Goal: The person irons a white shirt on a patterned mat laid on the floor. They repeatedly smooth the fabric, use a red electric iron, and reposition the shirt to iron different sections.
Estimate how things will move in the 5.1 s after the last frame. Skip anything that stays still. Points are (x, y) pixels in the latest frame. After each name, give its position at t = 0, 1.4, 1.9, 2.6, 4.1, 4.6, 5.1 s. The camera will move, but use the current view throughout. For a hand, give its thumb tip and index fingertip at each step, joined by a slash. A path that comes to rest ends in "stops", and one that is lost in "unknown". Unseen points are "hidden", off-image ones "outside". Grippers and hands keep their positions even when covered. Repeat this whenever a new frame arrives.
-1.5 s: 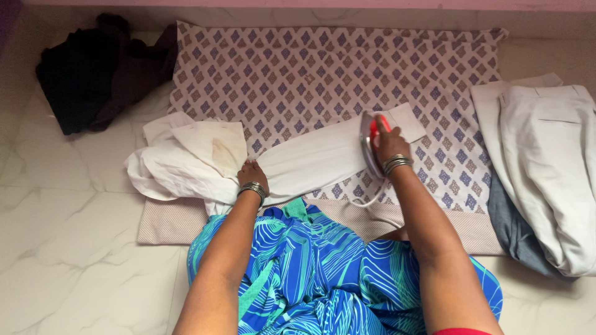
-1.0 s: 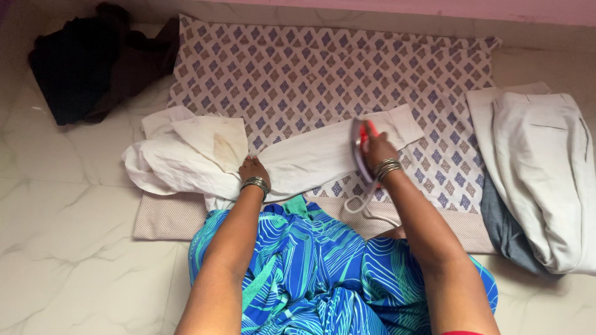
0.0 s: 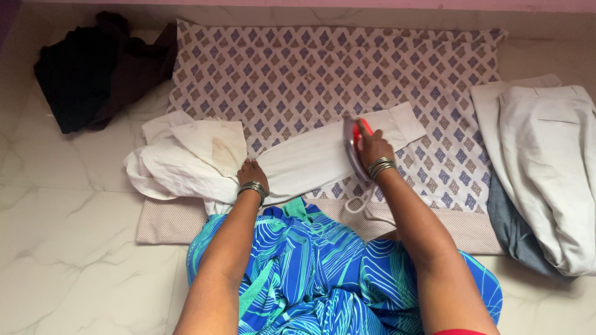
red electric iron: (359, 144) (482, 152) (473, 163) (478, 168) stops
white shirt: (242, 162) (242, 162) (242, 162) (254, 160) (322, 174) (337, 177) (338, 159)
left hand: (260, 175)/(251, 156) (265, 190)/(256, 160) (279, 195)/(279, 172) (277, 177)/(278, 172) (312, 170)/(316, 171) (299, 134)/(321, 128) (259, 116)/(282, 107)
right hand: (362, 141)/(358, 118) (459, 165)/(471, 152) (446, 176)/(456, 156) (431, 196)/(437, 201) (411, 154)/(430, 129) (368, 188)/(360, 165) (450, 151)/(454, 143)

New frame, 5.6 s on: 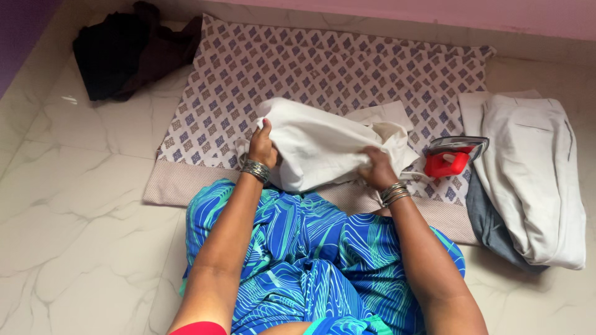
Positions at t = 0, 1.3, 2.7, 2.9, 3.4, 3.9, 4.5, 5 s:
white shirt: (324, 145) (321, 137) (320, 152) (319, 149) (318, 148) (320, 145) (334, 141) (305, 152)
left hand: (265, 119)/(274, 116) (317, 173)/(323, 156) (302, 182)/(290, 171) (302, 173)/(295, 164) (317, 181)/(313, 172) (297, 85)/(298, 89) (319, 72)/(321, 75) (372, 170)/(373, 161)
right hand: (359, 170)/(360, 153) (354, 179)/(355, 171) (358, 160)/(359, 155) (340, 185)/(334, 172) (341, 184)/(336, 167) (349, 159)/(349, 148) (372, 147)/(377, 130) (360, 172)/(356, 168)

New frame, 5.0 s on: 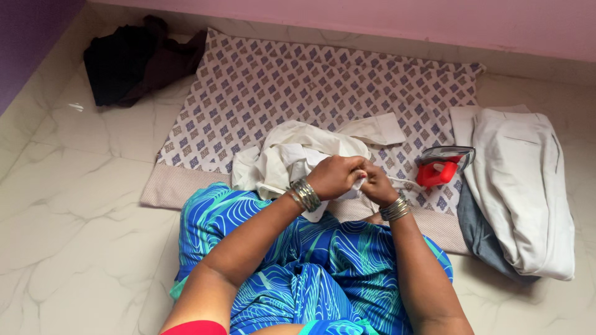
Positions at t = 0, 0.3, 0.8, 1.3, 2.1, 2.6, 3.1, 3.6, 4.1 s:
white shirt: (303, 156) (300, 157) (317, 166) (323, 174) (313, 172) (325, 76) (325, 96) (325, 105) (325, 107)
left hand: (365, 174)/(366, 166) (344, 181)/(349, 179) (226, 109)/(229, 113) (253, 127)/(256, 128) (285, 190)/(286, 173) (286, 79)/(278, 56) (262, 140)/(265, 144) (273, 167)/(274, 170) (272, 168)/(275, 165)
right hand: (355, 180)/(352, 175) (350, 184)/(345, 172) (409, 150)/(415, 151) (396, 151)/(394, 154) (336, 189)/(344, 156) (372, 102)/(379, 75) (375, 153)/(363, 152) (373, 164)/(367, 165) (382, 160)/(376, 154)

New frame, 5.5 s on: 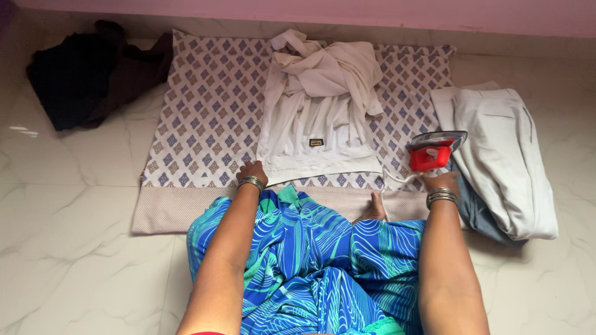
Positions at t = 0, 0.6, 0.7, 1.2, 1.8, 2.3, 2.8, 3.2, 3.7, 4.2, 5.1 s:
red electric iron: (434, 151) (437, 153) (434, 149) (364, 152) (328, 164) (314, 166) (292, 169) (276, 174) (295, 173) (334, 169) (335, 168)
left hand: (262, 176)/(259, 166) (268, 192)/(258, 169) (271, 189)/(258, 168) (258, 181)/(263, 158) (267, 191)/(261, 161) (269, 192)/(262, 159) (255, 176)/(262, 160) (258, 174)/(262, 161) (260, 177)/(258, 160) (273, 189)/(252, 161) (269, 192)/(253, 159)
right hand: (419, 173)/(456, 174) (423, 163)/(431, 155) (425, 159)/(431, 152) (370, 153)/(372, 137) (331, 169)/(330, 154) (318, 170)/(318, 158) (297, 172)/(298, 161) (281, 180)/(281, 167) (299, 177)/(300, 165) (340, 169)/(341, 160) (339, 168)/(341, 160)

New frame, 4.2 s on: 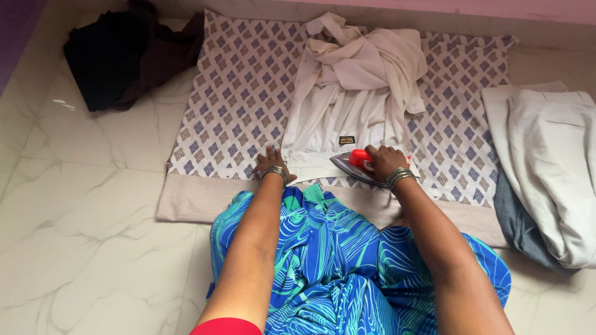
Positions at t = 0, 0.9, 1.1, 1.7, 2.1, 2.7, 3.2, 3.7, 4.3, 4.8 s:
red electric iron: (366, 165) (367, 165) (349, 163) (318, 165) (353, 163) (405, 159) (385, 160) (351, 162) (313, 165) (352, 162)
right hand: (369, 163)/(371, 153) (368, 162)/(371, 152) (349, 164)/(351, 153) (319, 167)/(318, 154) (355, 163)/(358, 152) (413, 157)/(414, 147) (392, 155)/(391, 149) (353, 162)/(355, 152) (315, 166)/(314, 154) (355, 162)/(355, 151)

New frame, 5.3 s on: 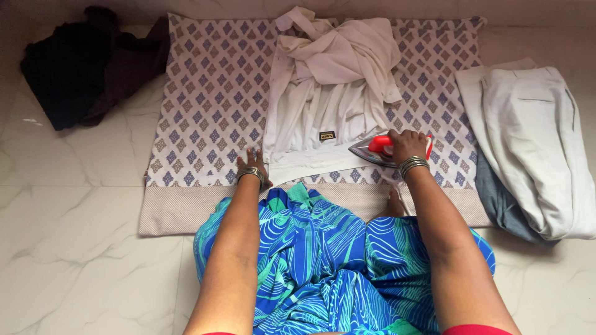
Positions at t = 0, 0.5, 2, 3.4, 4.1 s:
red electric iron: (385, 150) (367, 154) (372, 154) (459, 127) (456, 138)
left hand: (273, 187)/(258, 150) (273, 187)/(258, 149) (278, 188)/(282, 150) (282, 181)/(279, 152) (284, 171)/(285, 165)
right hand: (396, 142)/(392, 135) (373, 151)/(373, 142) (373, 153)/(377, 142) (449, 132)/(472, 134) (440, 146)/(448, 149)

